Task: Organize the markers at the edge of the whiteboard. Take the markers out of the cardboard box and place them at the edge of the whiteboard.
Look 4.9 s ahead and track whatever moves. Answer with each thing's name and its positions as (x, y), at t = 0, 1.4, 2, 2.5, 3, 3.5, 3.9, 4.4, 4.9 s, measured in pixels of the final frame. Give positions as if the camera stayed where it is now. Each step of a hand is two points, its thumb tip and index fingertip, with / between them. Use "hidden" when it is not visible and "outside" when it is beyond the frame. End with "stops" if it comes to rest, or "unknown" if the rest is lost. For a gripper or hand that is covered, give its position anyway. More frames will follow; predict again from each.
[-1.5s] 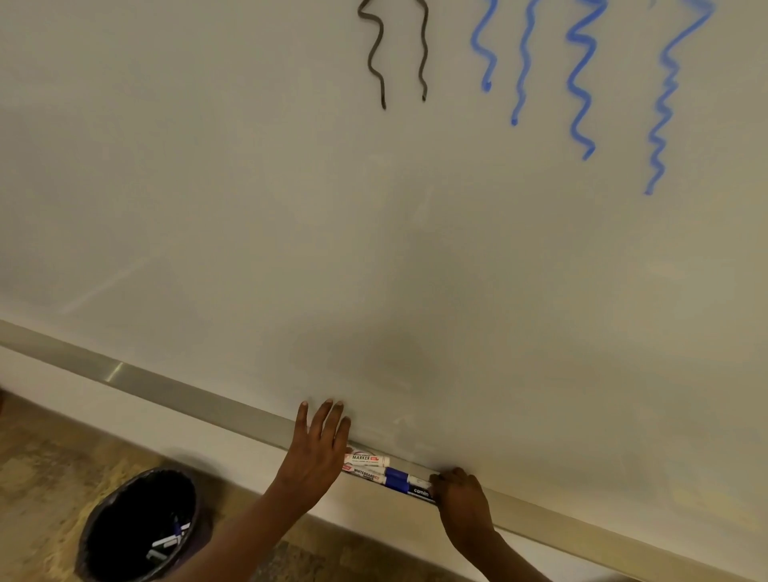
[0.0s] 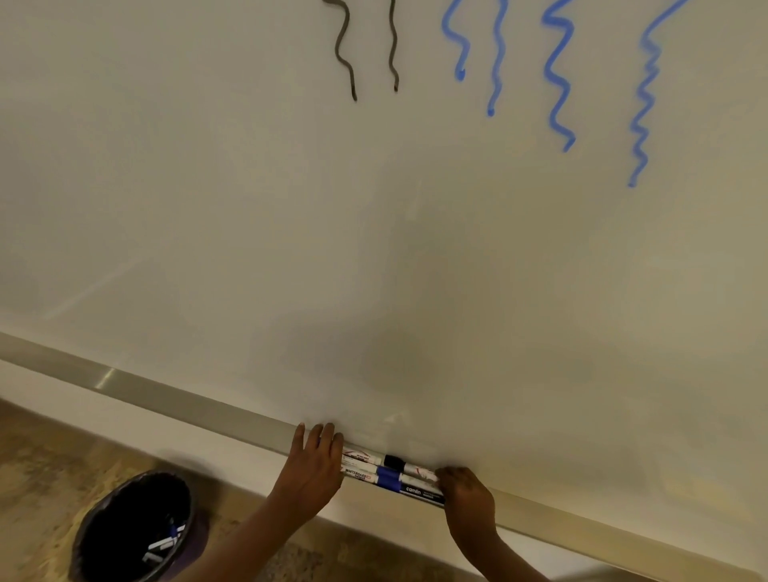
bunch of blue and black markers: (382, 472) (381, 471) (385, 468) (372, 459) (372, 459) hidden hidden hidden hidden
left hand: (333, 493)/(325, 453) (327, 505)/(323, 462) (341, 506)/(346, 460) (441, 576)/(452, 513) outside outside outside outside outside
right hand: (434, 532)/(433, 499) (432, 535)/(431, 508) (435, 521)/(433, 509) (487, 577)/(512, 540) outside outside outside outside outside

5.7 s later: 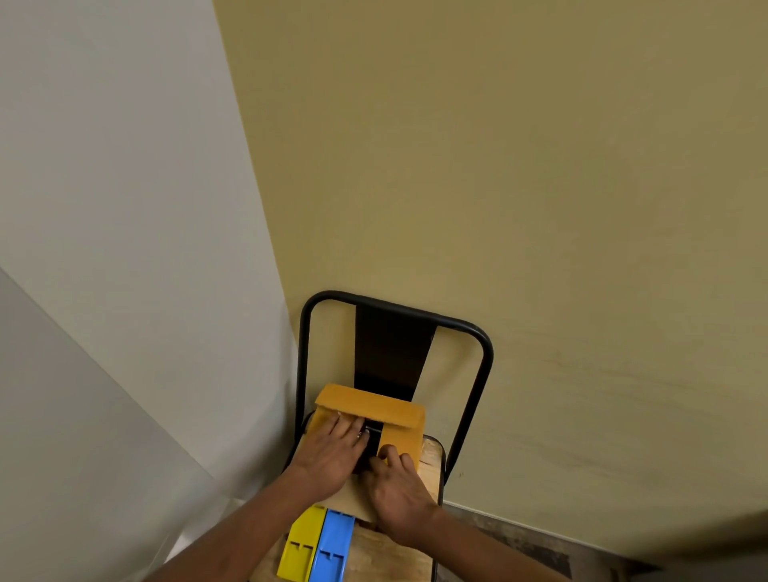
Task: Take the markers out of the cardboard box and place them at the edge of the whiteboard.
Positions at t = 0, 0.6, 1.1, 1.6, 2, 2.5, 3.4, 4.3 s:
cardboard box: (366, 444) (372, 442) (376, 436) (378, 437) (375, 432) (375, 428) (374, 430) (394, 465)
red-capped marker: hidden (367, 434) (367, 434) (367, 434) (367, 434) (367, 434) (353, 441) hidden
left hand: (342, 467)/(355, 440) (344, 471)/(343, 406) (344, 423)/(357, 376) (330, 411)/(349, 373) (331, 407)/(350, 369) (328, 407)/(347, 369) (325, 418)/(345, 374) (209, 549)/(212, 535)
right hand: (378, 521)/(375, 491) (372, 472)/(384, 478) (419, 485)/(424, 473) (446, 493)/(450, 485) (408, 443)/(413, 408) (386, 439)/(387, 410) (379, 425)/(383, 413) (265, 521)/(257, 534)

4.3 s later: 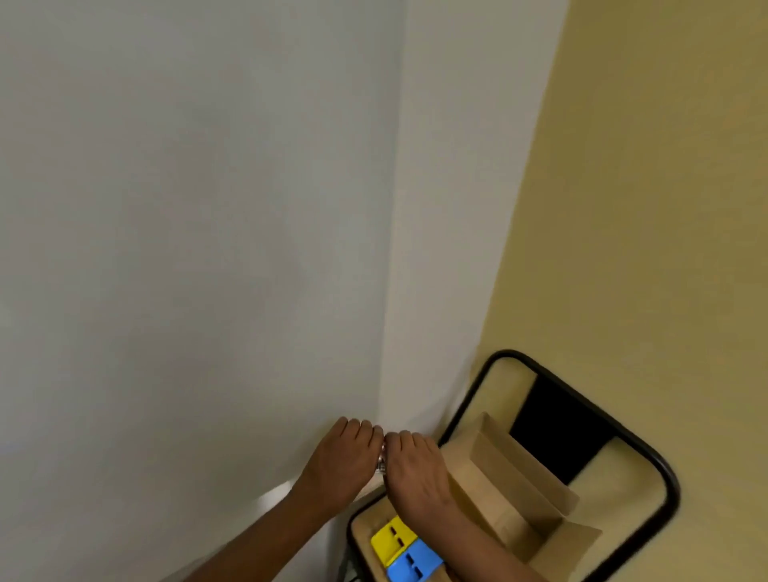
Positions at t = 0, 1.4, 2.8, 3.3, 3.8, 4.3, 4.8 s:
left hand: (364, 452)/(366, 450) outside outside outside outside outside outside
right hand: (402, 462)/(392, 467) outside outside outside outside outside outside

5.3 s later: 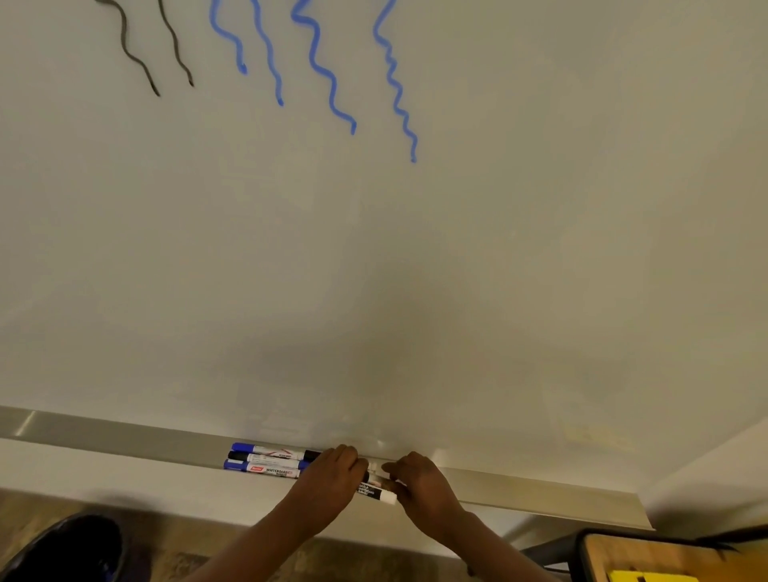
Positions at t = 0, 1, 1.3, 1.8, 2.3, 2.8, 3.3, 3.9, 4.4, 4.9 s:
red-capped marker: (368, 491) (346, 482) (344, 482) (348, 480) (349, 483) (353, 485) (354, 488) (355, 487) (382, 476) (407, 465)
black-capped marker: (377, 473) (407, 480) (404, 479) (402, 477) (402, 477) (402, 477) (400, 476) (398, 478) (402, 479) (406, 480)
left hand: (349, 518)/(360, 485) (320, 532)/(332, 485) (312, 530)/(326, 486) (315, 516)/(324, 463) (316, 524)/(325, 469) (320, 529)/(329, 473) (322, 530)/(329, 478) (323, 529)/(330, 476) (341, 532)/(344, 479) (340, 514)/(334, 482)
right hand: (385, 475)/(383, 476) (429, 539)/(427, 511) (435, 541)/(427, 511) (433, 544)/(427, 512) (433, 546)/(425, 511) (438, 544)/(421, 514) (428, 547)/(416, 511) (417, 540)/(408, 506) (378, 504)/(379, 488) (431, 474)/(430, 474)

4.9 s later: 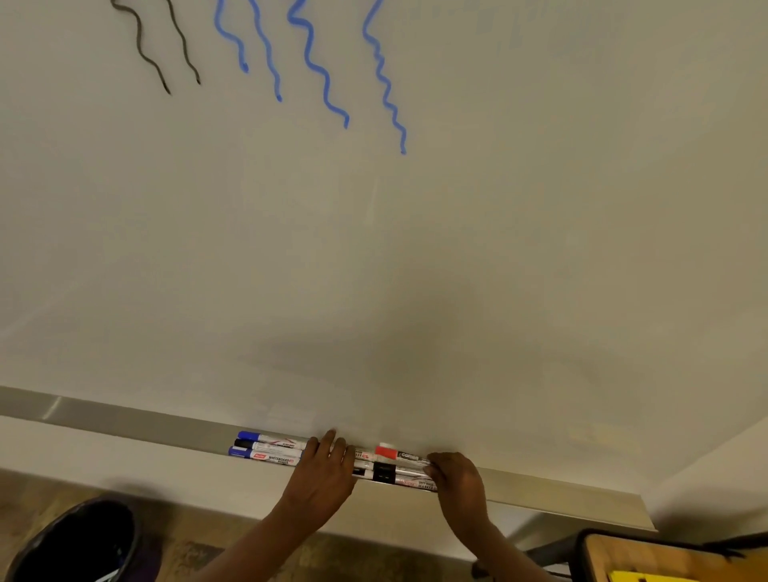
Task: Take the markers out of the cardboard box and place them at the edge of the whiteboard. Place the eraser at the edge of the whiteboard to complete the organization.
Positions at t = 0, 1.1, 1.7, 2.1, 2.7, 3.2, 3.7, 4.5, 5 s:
left hand: (339, 502)/(334, 471) (332, 510)/(326, 469) (332, 530)/(332, 476) (334, 525)/(337, 474) (334, 518)/(346, 468) (370, 491)/(397, 464) (506, 532)/(533, 503) outside outside
right hand: (429, 466)/(429, 466) (434, 505)/(437, 480) (432, 510)/(431, 486) (419, 509)/(415, 483) (410, 489)/(408, 477) (426, 471)/(439, 470) (562, 561)/(593, 560) outside outside

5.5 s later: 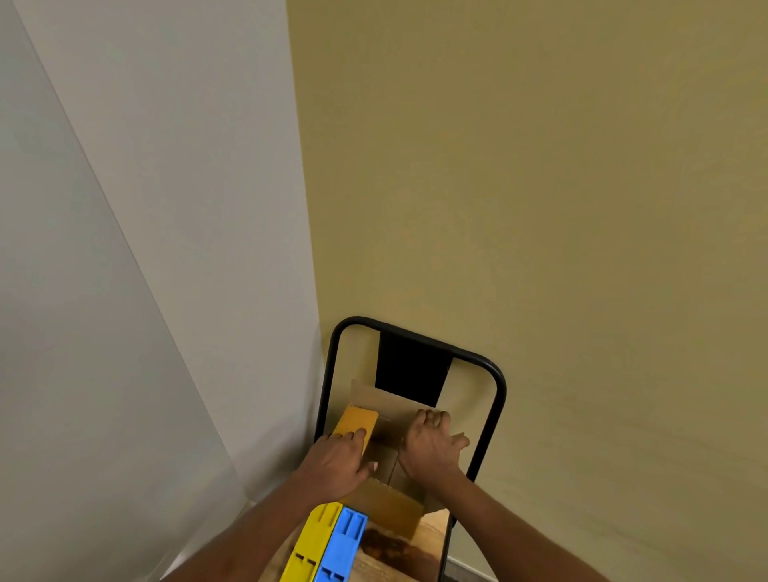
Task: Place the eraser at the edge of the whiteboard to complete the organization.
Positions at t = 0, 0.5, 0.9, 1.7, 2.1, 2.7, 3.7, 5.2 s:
yellow eraser: (310, 544) (310, 544) (310, 544) (310, 544) (310, 544) (310, 544) (315, 534) outside
blue eraser: (341, 547) (341, 547) (341, 547) (341, 547) (341, 547) (341, 547) (334, 556) (309, 581)
left hand: (377, 457)/(365, 431) (384, 490)/(363, 442) (367, 487)/(346, 443) (358, 469)/(337, 427) (353, 478)/(327, 455) (321, 550)/(307, 517) (320, 551)/(294, 526) outside
right hand: (404, 444)/(426, 414) (409, 439)/(410, 402) (401, 449)/(408, 406) (388, 479)/(398, 476) (386, 495)/(400, 480) (347, 537)/(360, 502) (319, 564)/(341, 529) outside/(308, 576)

